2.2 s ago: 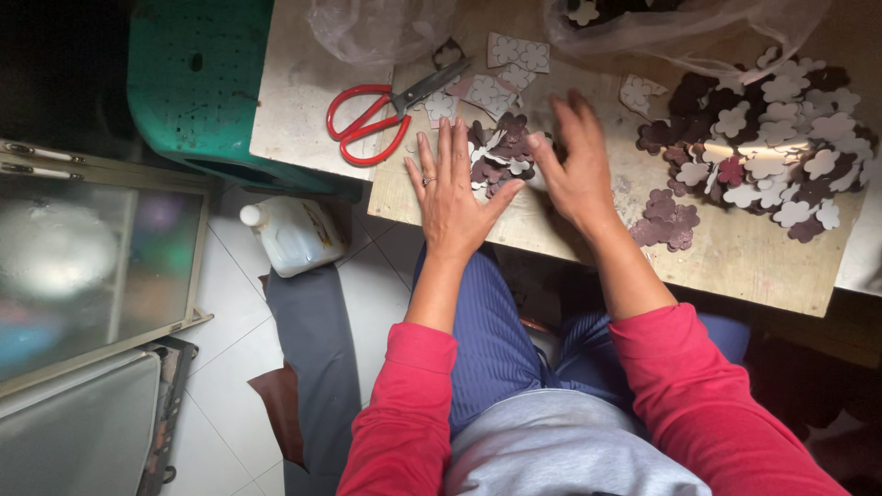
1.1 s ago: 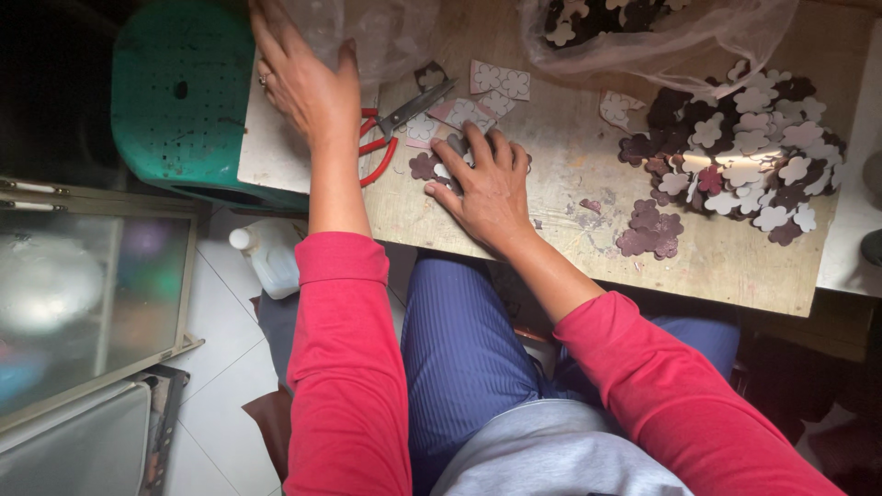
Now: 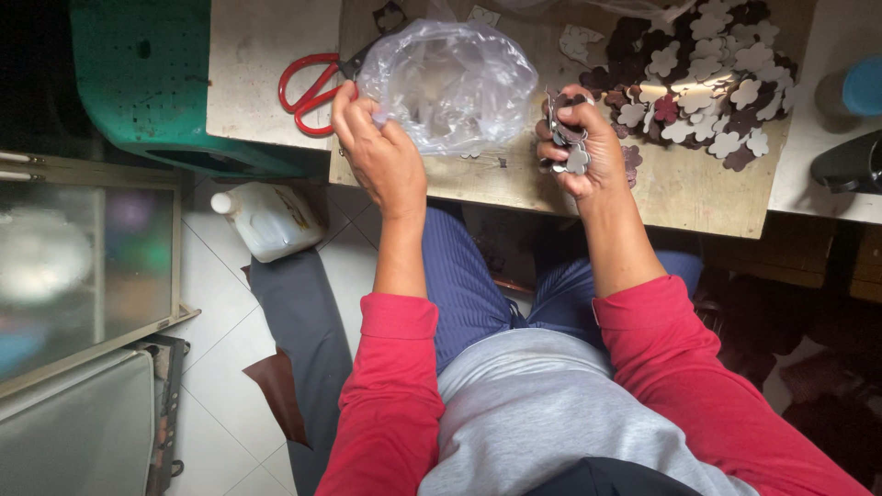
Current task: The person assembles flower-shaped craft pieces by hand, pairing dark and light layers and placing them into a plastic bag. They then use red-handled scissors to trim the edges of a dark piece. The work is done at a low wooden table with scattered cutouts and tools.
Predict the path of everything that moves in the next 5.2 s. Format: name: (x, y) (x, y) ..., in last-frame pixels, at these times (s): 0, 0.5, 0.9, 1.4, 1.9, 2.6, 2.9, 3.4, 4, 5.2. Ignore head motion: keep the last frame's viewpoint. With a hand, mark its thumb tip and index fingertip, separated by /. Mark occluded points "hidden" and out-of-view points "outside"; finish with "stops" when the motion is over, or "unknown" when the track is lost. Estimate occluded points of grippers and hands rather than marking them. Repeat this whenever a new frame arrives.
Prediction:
small clear plastic bag: (446, 88) (500, 83) (528, 106) (540, 97) (548, 65) (349, 80) (370, 97) (384, 104) (353, 113) (356, 122)
handful of flower cutouts: (566, 135) (537, 142) (572, 103) (614, 147) (509, 122) (361, 85) (374, 110) (398, 113) (366, 120) (363, 131)
white flower cutout: hidden hidden (469, 142) (469, 142) (469, 142) (468, 128) (497, 117) hidden hidden hidden
mauve flower cutout: (401, 107) (401, 107) (401, 107) (401, 107) (401, 107) (401, 107) (401, 107) (401, 107) (401, 107) (430, 92)
left hand: (384, 118)/(377, 107) (469, 138)/(465, 121) (563, 182)/(555, 148) (514, 161)/(495, 125) (531, 138)/(510, 99) (362, 112)/(312, 91) (374, 146)/(331, 121) (415, 156)/(376, 125) (351, 164)/(285, 152) (362, 173)/(305, 156)
right hand: (563, 112)/(570, 93) (532, 124)/(531, 108) (557, 108)/(552, 97) (603, 123)/(602, 112) (493, 83)/(495, 51) (471, 147)/(486, 108) (501, 127)/(505, 116) (492, 81)/(477, 47) (485, 80)/(490, 77) (446, 88)/(457, 79)

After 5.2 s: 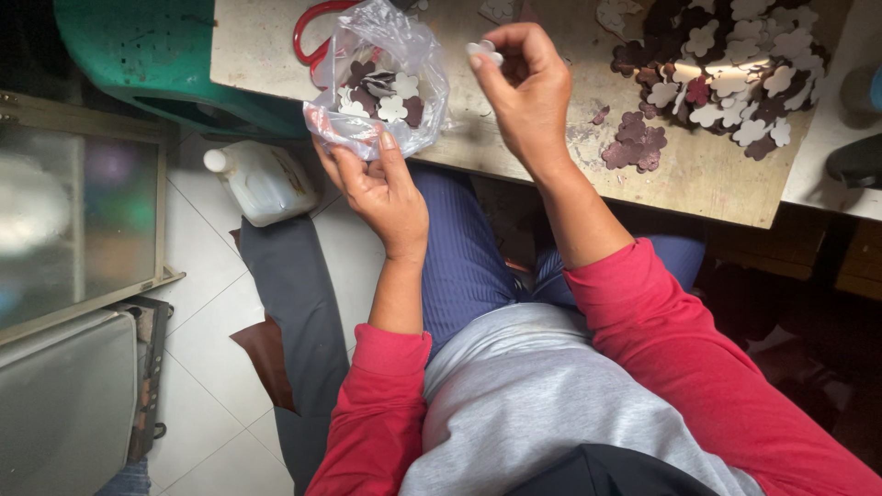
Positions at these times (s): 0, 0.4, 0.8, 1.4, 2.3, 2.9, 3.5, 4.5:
small clear plastic bag: (379, 83) (375, 83) (384, 81) (372, 88) (379, 80) outside outside outside
handful of flower cutouts: (380, 94) (379, 94) (386, 93) (379, 98) (389, 95) outside outside outside
dark brown flower cutout: hidden hidden hidden hidden hidden (634, 84) (563, 80) (540, 194)
left hand: (381, 139)/(321, 116) (381, 144)/(334, 119) (404, 145)/(351, 119) (385, 141)/(338, 114) (401, 136)/(342, 106) outside (312, 90)/(272, 75) (532, 175)/(533, 180)
right hand: (475, 54)/(487, 45) (527, 82)/(534, 62) (574, 112)/(578, 105) (495, 137)/(476, 95) (434, 95)/(430, 57) (624, 115)/(631, 102) (572, 88)/(582, 79) (550, 196)/(547, 191)

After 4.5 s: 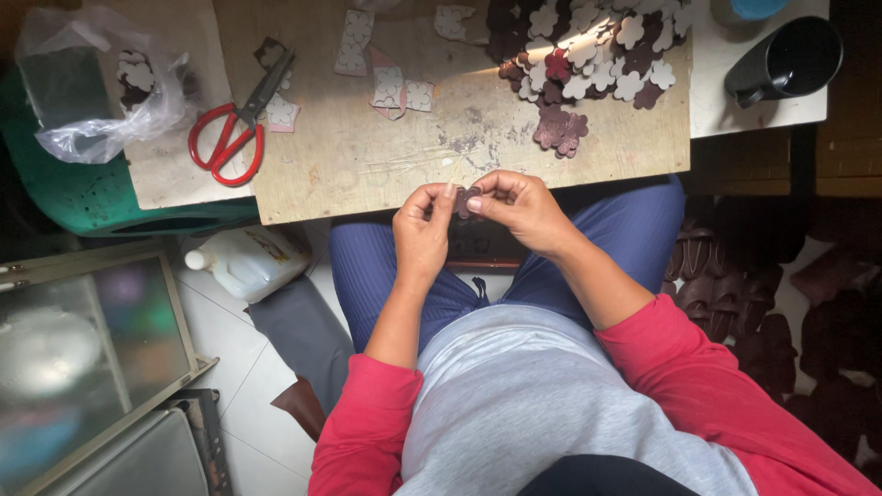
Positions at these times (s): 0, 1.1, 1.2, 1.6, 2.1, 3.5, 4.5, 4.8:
large plastic bag of flower cutouts: hidden hidden hidden (375, 166) (388, 141) (368, 138) (301, 150) (301, 150)
brown flower cutout: hidden hidden hidden hidden hidden (407, 147) (380, 143) (369, 152)
left hand: (452, 187)/(458, 190) (380, 117)/(339, 95) (364, 118)/(324, 96) (337, 148)/(270, 123) (365, 137)/(311, 118) (309, 103)/(277, 70) (369, 147)/(360, 129) (361, 156)/(356, 144)

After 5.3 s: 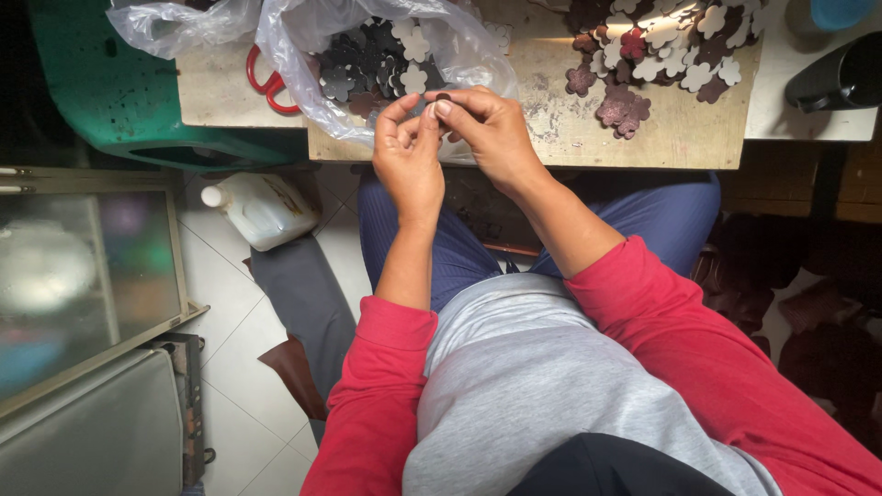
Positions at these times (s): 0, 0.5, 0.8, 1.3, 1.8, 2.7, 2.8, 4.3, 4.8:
brown flower cutout: (436, 101) (491, 135) (480, 141) (501, 158) (505, 161) (510, 155) (518, 154) hidden (543, 107)
left hand: (432, 110)/(418, 98) (478, 145)/(461, 128) (470, 147)/(455, 133) (492, 161)/(489, 149) (498, 159)/(491, 154) (500, 153)/(494, 153) (504, 155)/(499, 154) (662, 238)/(642, 223) (640, 229)/(623, 217)
right hand: (448, 105)/(440, 93) (515, 114)/(519, 107) (544, 114)/(540, 107) (502, 174)/(499, 158) (504, 174)/(503, 181) (521, 156)/(526, 144) (526, 158)/(526, 134) unknown

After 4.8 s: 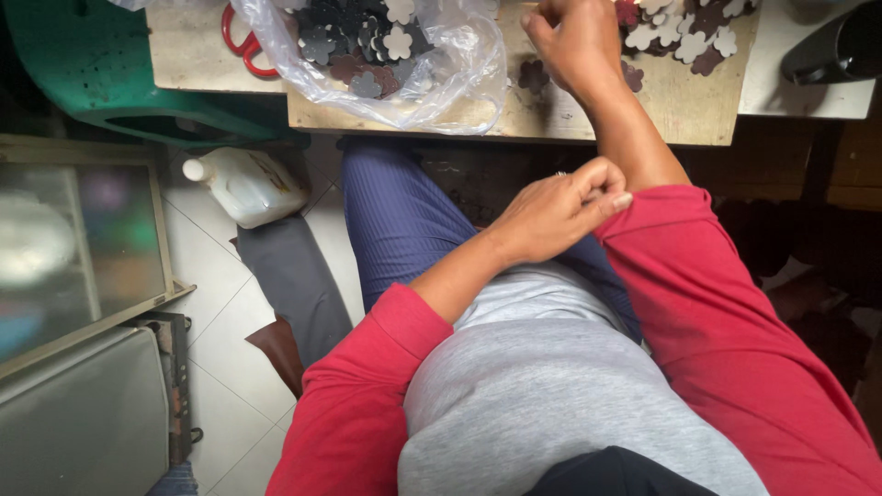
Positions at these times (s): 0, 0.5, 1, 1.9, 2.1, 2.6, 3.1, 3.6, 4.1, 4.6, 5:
brown flower cutout: hidden hidden (376, 56) (398, 75) (405, 79) (414, 102) (447, 127) (465, 122) (480, 137) (489, 129) (554, 78)
left hand: (627, 204)/(611, 192) (411, 83)/(397, 89) (384, 87)/(354, 66) (401, 70)/(402, 79) (394, 81)/(394, 90) (404, 99)/(402, 104) (452, 126)/(456, 125) (455, 114)/(447, 91) (492, 143)/(454, 107) (493, 138)/(472, 110) (357, 73)/(344, 45)
right hand: (519, 13)/(532, 16) (392, 57)/(383, 26) (401, 59)/(391, 28) (418, 66)/(410, 55) (431, 66)/(439, 62) (420, 96)/(430, 91) (461, 120)/(459, 114) (476, 117)/(472, 101) (491, 127)/(479, 136) (503, 126)/(490, 120) (555, 79)/(554, 68)

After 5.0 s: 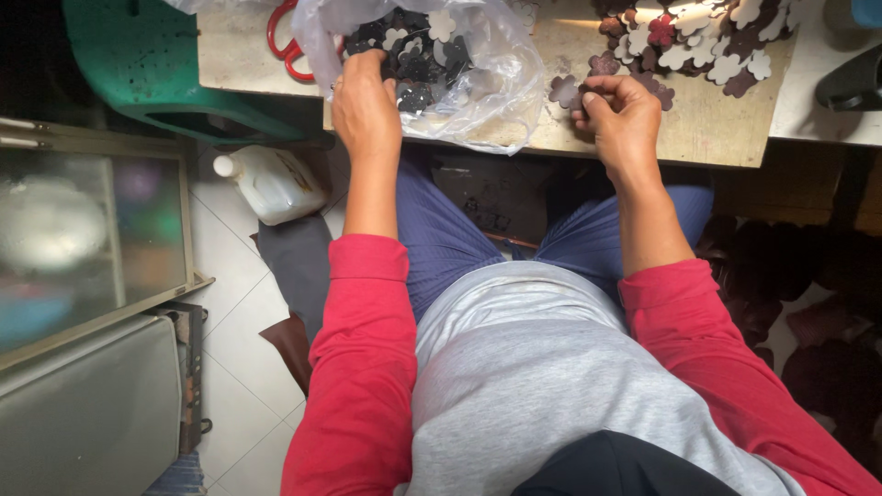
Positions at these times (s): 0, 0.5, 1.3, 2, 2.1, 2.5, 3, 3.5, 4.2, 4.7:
brown flower cutout: (584, 94) (561, 90) stops
brown flower cutout: hidden (373, 65) (514, 123) (534, 141) (541, 139) (547, 154) (578, 85) (568, 87) stops
brown flower cutout: hidden hidden hidden hidden hidden hidden hidden (413, 87) (428, 97) (429, 69)
left hand: (390, 80)/(379, 53) (373, 71)/(368, 60) (500, 129)/(503, 108) (522, 142)/(515, 122) (526, 144)/(522, 124) (541, 147)/(533, 134) (390, 74)/(382, 58) (423, 98)/(400, 73) (418, 109)/(420, 83) (427, 72)/(428, 53)
right hand: (584, 94)/(583, 84) (586, 92)/(592, 75) (588, 98)/(590, 74) (606, 110)/(580, 112) (558, 138)/(554, 131) (545, 165)/(549, 160) (582, 97)/(597, 66) (581, 105)/(588, 83) (579, 106)/(585, 84) (571, 74)/(578, 56)

